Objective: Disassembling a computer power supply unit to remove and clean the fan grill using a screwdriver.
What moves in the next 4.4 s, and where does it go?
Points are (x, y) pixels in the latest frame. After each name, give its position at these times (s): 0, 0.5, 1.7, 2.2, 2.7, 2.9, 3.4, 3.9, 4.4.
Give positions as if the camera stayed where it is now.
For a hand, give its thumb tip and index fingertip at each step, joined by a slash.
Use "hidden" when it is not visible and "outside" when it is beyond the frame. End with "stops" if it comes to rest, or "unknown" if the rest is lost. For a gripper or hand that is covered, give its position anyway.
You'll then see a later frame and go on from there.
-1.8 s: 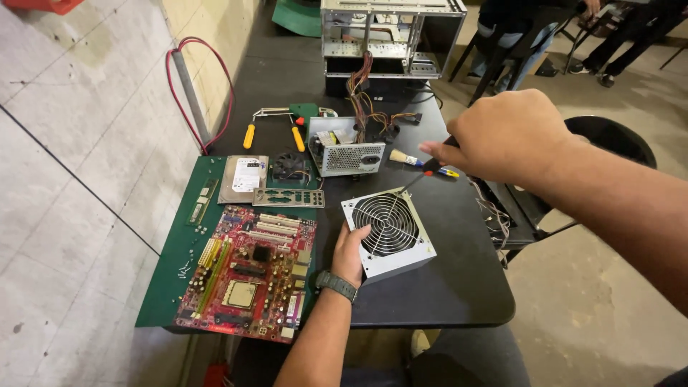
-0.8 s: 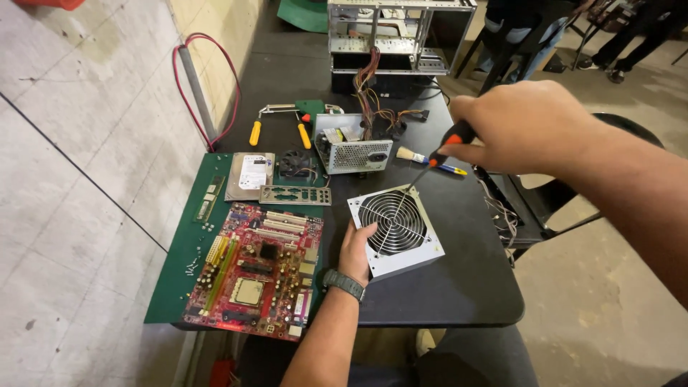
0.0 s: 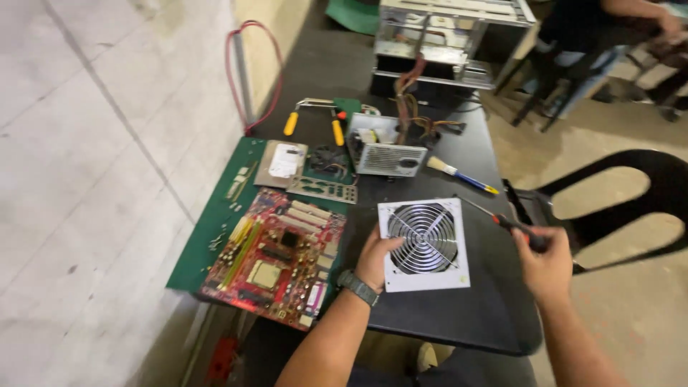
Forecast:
power supply cover with fan and grill: (424, 243) (427, 250) (446, 272) (456, 279) (450, 283) (446, 283) (448, 286) (444, 282) (439, 283)
black and orange screwdriver: (510, 225) (480, 231) (485, 229) stops
left hand: (400, 239)/(401, 214) (402, 245)/(401, 216) (401, 249)/(432, 230) (418, 246)/(431, 215) (405, 245)/(421, 225) (396, 252)/(407, 227) (397, 265)/(403, 238) (392, 266)/(393, 237) (387, 255)/(395, 231)
right hand: (518, 233)/(533, 234) (485, 252)/(502, 247) (477, 272)/(467, 250) (493, 283)/(479, 250) (486, 283)/(464, 271) (494, 276)/(461, 271) (493, 274)/(484, 273) stops

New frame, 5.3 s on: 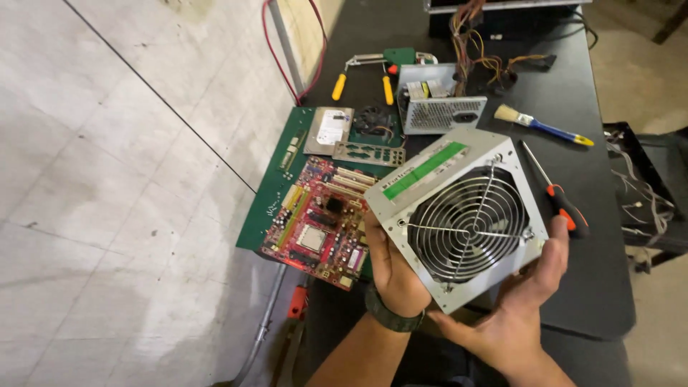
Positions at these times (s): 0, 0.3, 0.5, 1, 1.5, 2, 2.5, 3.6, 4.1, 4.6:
power supply cover with fan and grill: (460, 221) (462, 222) (464, 223) (474, 224) (463, 223) (464, 222) (461, 224) (463, 229) stops
left hand: (403, 247)/(370, 221) (433, 243)/(398, 214) (453, 239)/(416, 206) (405, 224)/(417, 195) (410, 221)/(427, 196) (410, 237)/(412, 204) (401, 236)/(413, 215) (450, 262)/(396, 221) (376, 250)/(394, 214) (415, 250)/(402, 213)
right hand: (433, 310)/(559, 243) (445, 308)/(548, 249) (447, 312)/(561, 238) (460, 313)/(549, 243) (441, 311)/(520, 245) (444, 312)/(528, 250) (445, 313)/(527, 255) (446, 315)/(524, 262) (447, 314)/(524, 266) (442, 312)/(519, 267)

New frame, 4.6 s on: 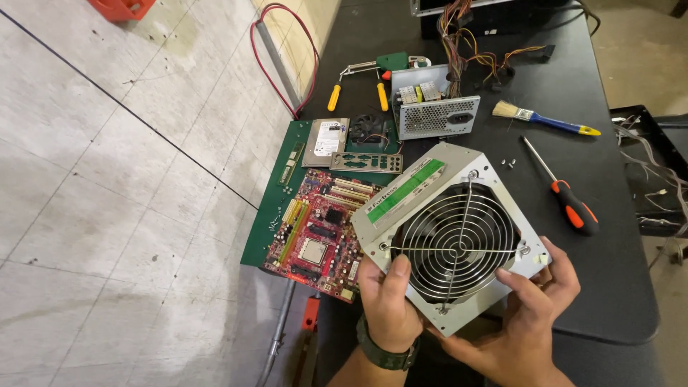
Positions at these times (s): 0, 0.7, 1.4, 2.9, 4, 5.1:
power supply cover with fan and grill: (453, 236) (448, 236) (448, 237) (449, 237) (429, 242) (432, 239)
left hand: (403, 260)/(391, 222) (395, 253)/(385, 273) (398, 245)/(399, 278) (401, 250)/(394, 208) (404, 251)/(406, 217) (404, 252)/(412, 224)
right hand: (435, 322)/(507, 273) (428, 317)/(497, 267) (429, 320)/(486, 270) (429, 321)/(483, 276) (424, 303)/(423, 229) (426, 290)/(429, 239)

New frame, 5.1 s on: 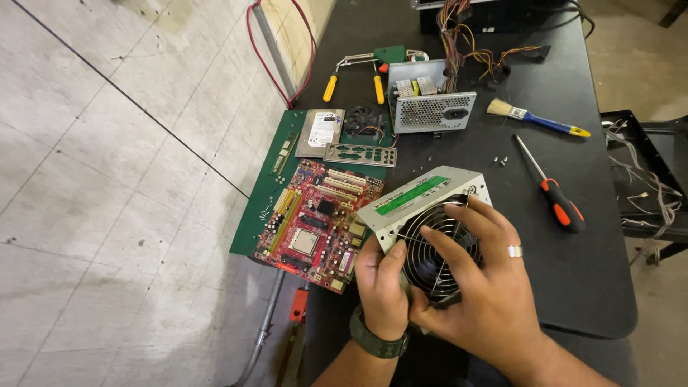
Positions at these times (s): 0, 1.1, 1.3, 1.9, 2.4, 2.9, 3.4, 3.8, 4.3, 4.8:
power supply cover with fan and grill: (428, 232) (423, 231) (423, 232) (422, 232) (421, 233) (420, 234) (422, 236) (425, 239) (422, 248) (422, 238)
left hand: (400, 244)/(408, 217) (397, 245)/(405, 213) (397, 246)/(403, 213) (395, 247)/(400, 214) (395, 247)/(401, 216) (393, 250)/(398, 215) (407, 245)/(407, 223) (407, 242)/(406, 218) (384, 233)/(383, 212) (377, 218)/(403, 209)
right hand: (420, 283)/(426, 231) (414, 283)/(423, 237) (414, 283)/(420, 237) (413, 282)/(419, 237) (415, 282)/(420, 239) (411, 282)/(418, 238) (413, 280)/(418, 238) (412, 284)/(418, 239) (485, 272)/(490, 233) (535, 249)/(524, 256)

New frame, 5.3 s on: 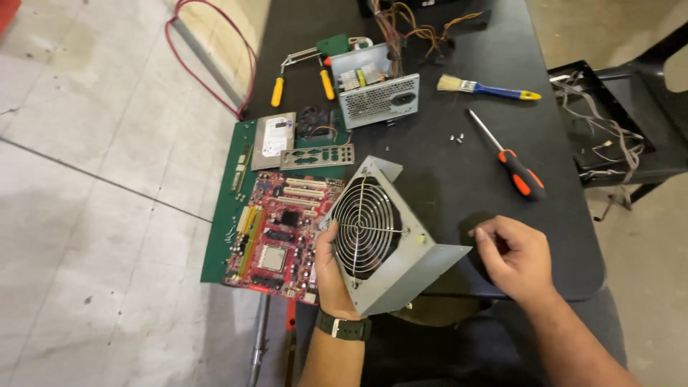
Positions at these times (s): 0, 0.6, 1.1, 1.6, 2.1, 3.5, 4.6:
power supply cover with fan and grill: (385, 234) (393, 232) (393, 232) (403, 236) (413, 238) (416, 251) (428, 254)
small silver screw: hidden hidden hidden hidden (424, 152) (361, 235) hidden
left hand: (340, 220)/(361, 208) (352, 214)/(374, 208) (357, 214)/(374, 210) (365, 217)/(373, 216) (377, 219)/(387, 213) (400, 238)/(395, 247) (426, 248)/(409, 251)
right hand: (478, 227)/(474, 238) (474, 230)/(471, 239) (471, 158)/(474, 154) (463, 140)/(467, 134) (441, 153)/(431, 151) (366, 242)/(373, 245) (400, 242)/(420, 252)

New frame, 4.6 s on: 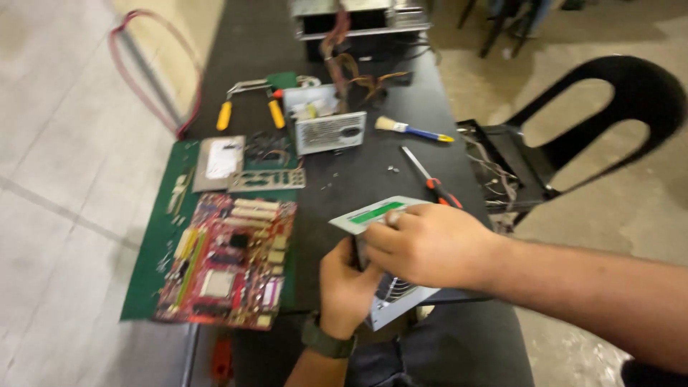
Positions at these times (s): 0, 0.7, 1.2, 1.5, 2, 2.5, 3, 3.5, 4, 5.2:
power supply cover with fan and grill: (389, 260) (383, 260) (380, 264) (383, 264) (388, 266) (383, 270) (381, 271) (384, 261) (369, 261) (373, 272)
black and orange screwdriver: (432, 183) (432, 183) (432, 183) (432, 183) (432, 183) (432, 183) (432, 183) (432, 183) (432, 183) (485, 188)
left hand: (388, 254)/(372, 259) (379, 248)/(373, 250) (381, 251)/(367, 267) (380, 250)/(374, 260) (383, 254)/(373, 254) (378, 249)/(371, 258) (377, 246)/(365, 259) (364, 236)/(361, 246) (344, 234)/(347, 237) (356, 250)/(357, 249)
right hand: (375, 243)/(392, 251) (361, 241)/(378, 240) (378, 249)/(387, 259) (364, 243)/(376, 243) (376, 251)/(369, 241) (373, 256)/(370, 247) (367, 255)/(369, 245) (344, 224)/(349, 215) (408, 197)/(410, 191) (513, 177)/(507, 185)

